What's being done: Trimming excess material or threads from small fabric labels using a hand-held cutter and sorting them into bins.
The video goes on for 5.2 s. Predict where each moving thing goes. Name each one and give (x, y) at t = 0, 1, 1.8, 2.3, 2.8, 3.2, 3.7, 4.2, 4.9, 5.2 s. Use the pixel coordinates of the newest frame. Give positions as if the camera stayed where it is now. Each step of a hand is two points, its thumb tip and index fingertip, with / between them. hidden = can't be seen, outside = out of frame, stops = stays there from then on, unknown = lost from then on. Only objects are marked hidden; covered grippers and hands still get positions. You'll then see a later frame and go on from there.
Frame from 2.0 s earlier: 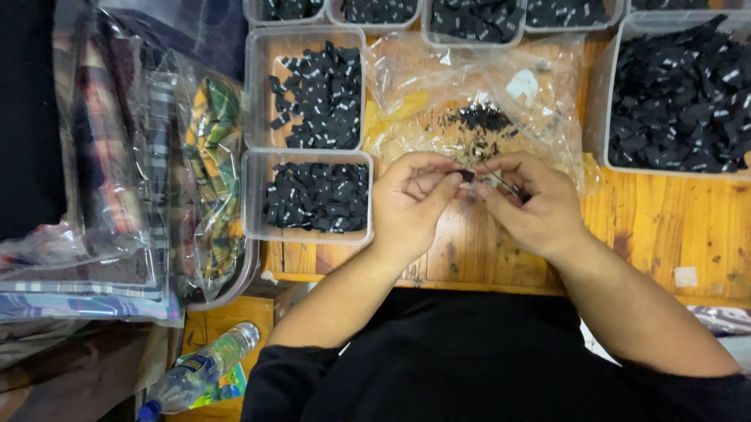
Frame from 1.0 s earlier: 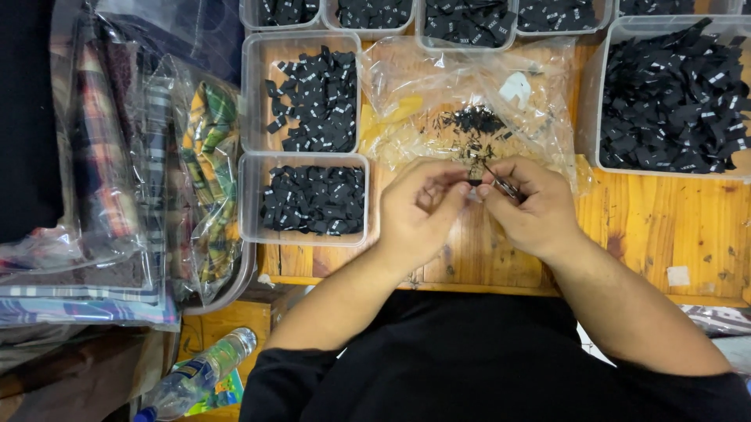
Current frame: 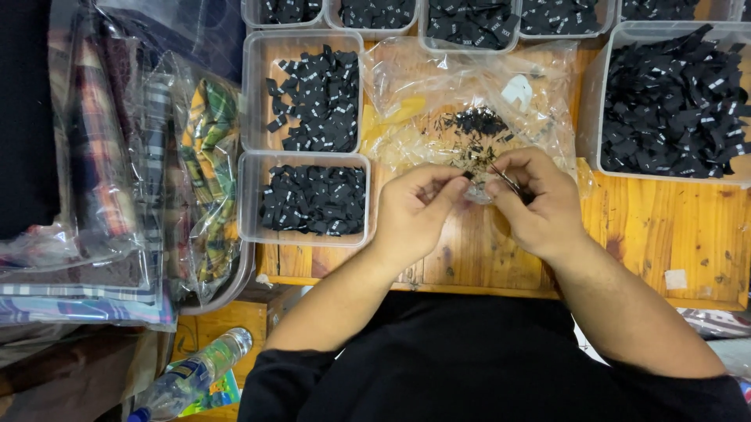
metal thread snips: (507, 181) (486, 176) (494, 188) (493, 191) (493, 191) (492, 191) (491, 191) (490, 187) (494, 185) (498, 181)
small black fabric label: (467, 175) (451, 168) (459, 176) stops
left hand: (463, 181)/(468, 173) (445, 173)/(445, 162) (456, 178)/(456, 173) (458, 181)/(457, 175) (458, 183)/(457, 177) (456, 181)/(457, 177) (459, 183)/(460, 181) (458, 180)/(462, 178) (459, 182)/(463, 176) (452, 179)/(461, 167)
right hand: (496, 179)/(493, 166) (499, 184)/(492, 173) (490, 190)/(491, 178) (488, 193)/(489, 181) (490, 195)/(492, 183) (489, 194)/(492, 184) (487, 194)/(489, 184) (485, 188)/(487, 180) (487, 182)/(490, 175) (496, 180)/(495, 171)

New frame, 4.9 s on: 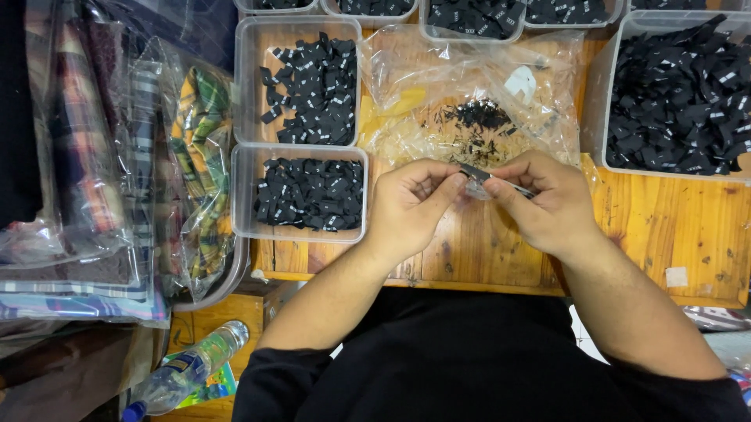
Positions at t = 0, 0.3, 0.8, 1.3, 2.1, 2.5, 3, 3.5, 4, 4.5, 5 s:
metal thread snips: (496, 181) (500, 176) (502, 177) (513, 172) (502, 181) (527, 159) outside (708, 38) (673, 116) (634, 106) (695, 87)
small black fabric label: (462, 168) (460, 173) (459, 176) (463, 177) (472, 178) (488, 158) hidden hidden hidden hidden hidden
left hand: (460, 178)/(465, 172) (454, 174)/(462, 162) (437, 168)/(460, 163) (439, 173)/(462, 166) (466, 184)/(468, 173) (461, 186)/(462, 159) (461, 188)/(463, 165) (463, 191)/(468, 169) (466, 193)/(480, 175) (474, 192)/(488, 175) (466, 192)/(485, 173)
right hand: (489, 177)/(492, 170) (498, 176)/(497, 166) (499, 177)/(498, 164) (513, 191)/(508, 152) (478, 190)/(488, 172) (507, 163)/(505, 152) outside/(532, 4) (672, 38)/(662, 42) (661, 120)/(662, 108) (629, 116)/(632, 98) (691, 96)/(687, 76)

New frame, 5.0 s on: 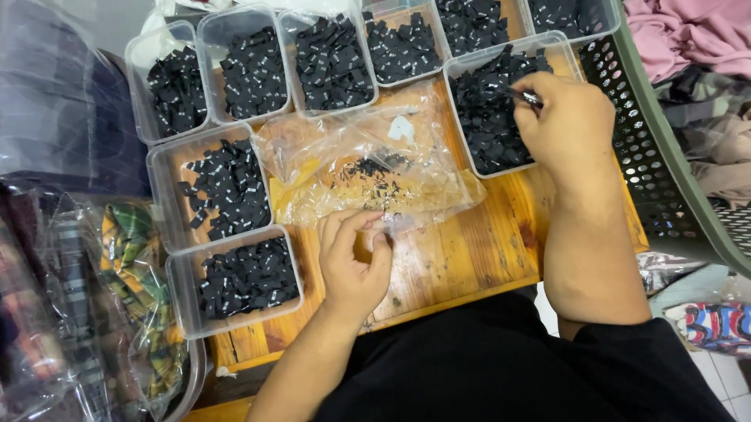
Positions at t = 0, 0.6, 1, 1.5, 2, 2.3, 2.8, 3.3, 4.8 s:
metal thread snips: (524, 96) (510, 117) (516, 120) (497, 131) (514, 126) (520, 119) (553, 102) (501, 121) (504, 128)
left hand: (374, 234)/(380, 214) (373, 232)/(377, 211) (371, 234)/(376, 211) (372, 234)/(377, 211) (379, 232)/(379, 213) (379, 232)/(380, 213) (379, 231)/(381, 213) (381, 230)/(383, 212) (384, 235)/(396, 219)
right hand: (525, 104)/(516, 91) (506, 124)/(504, 105) (512, 129)/(499, 118) (493, 133)/(488, 132) (490, 126)/(489, 128) (500, 120)/(501, 124) (554, 103)/(541, 94) (519, 132)/(506, 120) (489, 134)/(490, 110)

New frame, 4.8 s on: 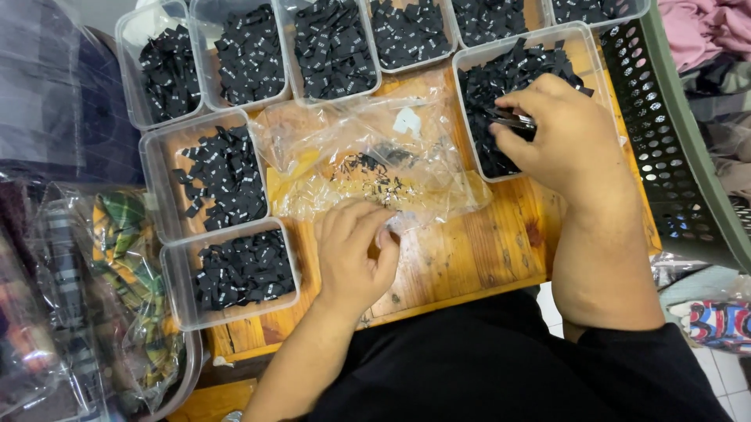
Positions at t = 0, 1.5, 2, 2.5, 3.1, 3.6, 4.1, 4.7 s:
metal thread snips: (514, 120) (526, 104) (560, 98) (589, 93) (416, 251) (413, 247) (455, 216) (442, 230)
bunch of black fabric labels: hidden hidden hidden (554, 105) (395, 259) (393, 255) (400, 250) (400, 250)
left hand: (382, 232)/(394, 216) (428, 248)/(434, 216) (404, 238)/(416, 230) (355, 283)/(356, 253) (321, 271)/(339, 243) (343, 232)/(350, 228) (376, 273)/(385, 269) (391, 274)/(391, 272)
right hand: (497, 126)/(499, 100) (509, 109)/(518, 115) (520, 100)/(526, 108) (537, 100)/(548, 98) (406, 257)/(405, 250) (412, 252)/(397, 243) (424, 224)/(417, 217) (411, 237)/(398, 223)

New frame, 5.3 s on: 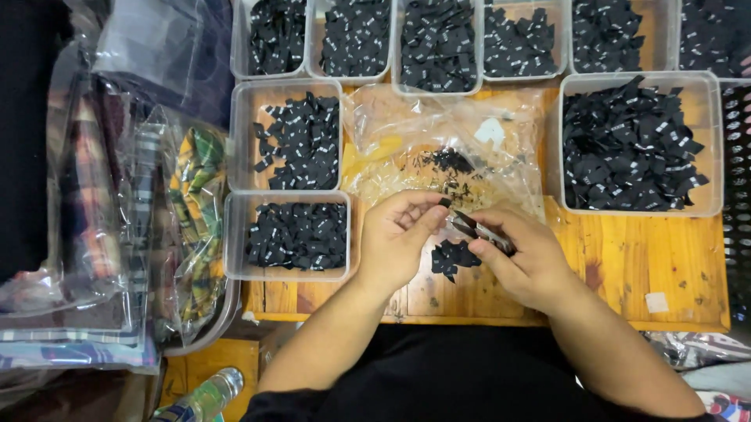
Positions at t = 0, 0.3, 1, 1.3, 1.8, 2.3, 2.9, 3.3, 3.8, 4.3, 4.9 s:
small black fabric label: (445, 203) (445, 207) (449, 214) (448, 213) (452, 219) stops
left hand: (442, 210)/(443, 197) (443, 210)/(445, 202) (446, 216)/(451, 211) (443, 215)/(447, 210) (447, 220)/(450, 216) (450, 220)/(451, 218) (450, 218)/(452, 217) (451, 220)/(454, 217) (454, 221)/(457, 219) (453, 219)/(457, 217) (450, 221)/(453, 223)
right hand: (469, 240)/(469, 215) (476, 229)/(477, 207) (486, 234)/(485, 220) (486, 235)/(486, 220) (479, 236)/(483, 221) (476, 237)/(480, 222) (475, 238)/(480, 224) (475, 237)/(482, 225) (479, 236)/(483, 224) stops

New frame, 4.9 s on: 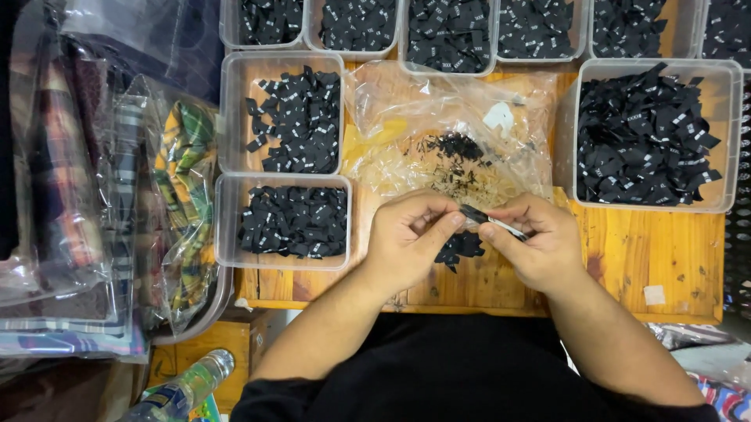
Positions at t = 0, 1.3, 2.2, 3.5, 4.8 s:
left hand: (459, 213)/(463, 215) (458, 214)/(462, 212) (459, 215)/(462, 215) (457, 212)/(460, 215) (440, 204)/(451, 211)

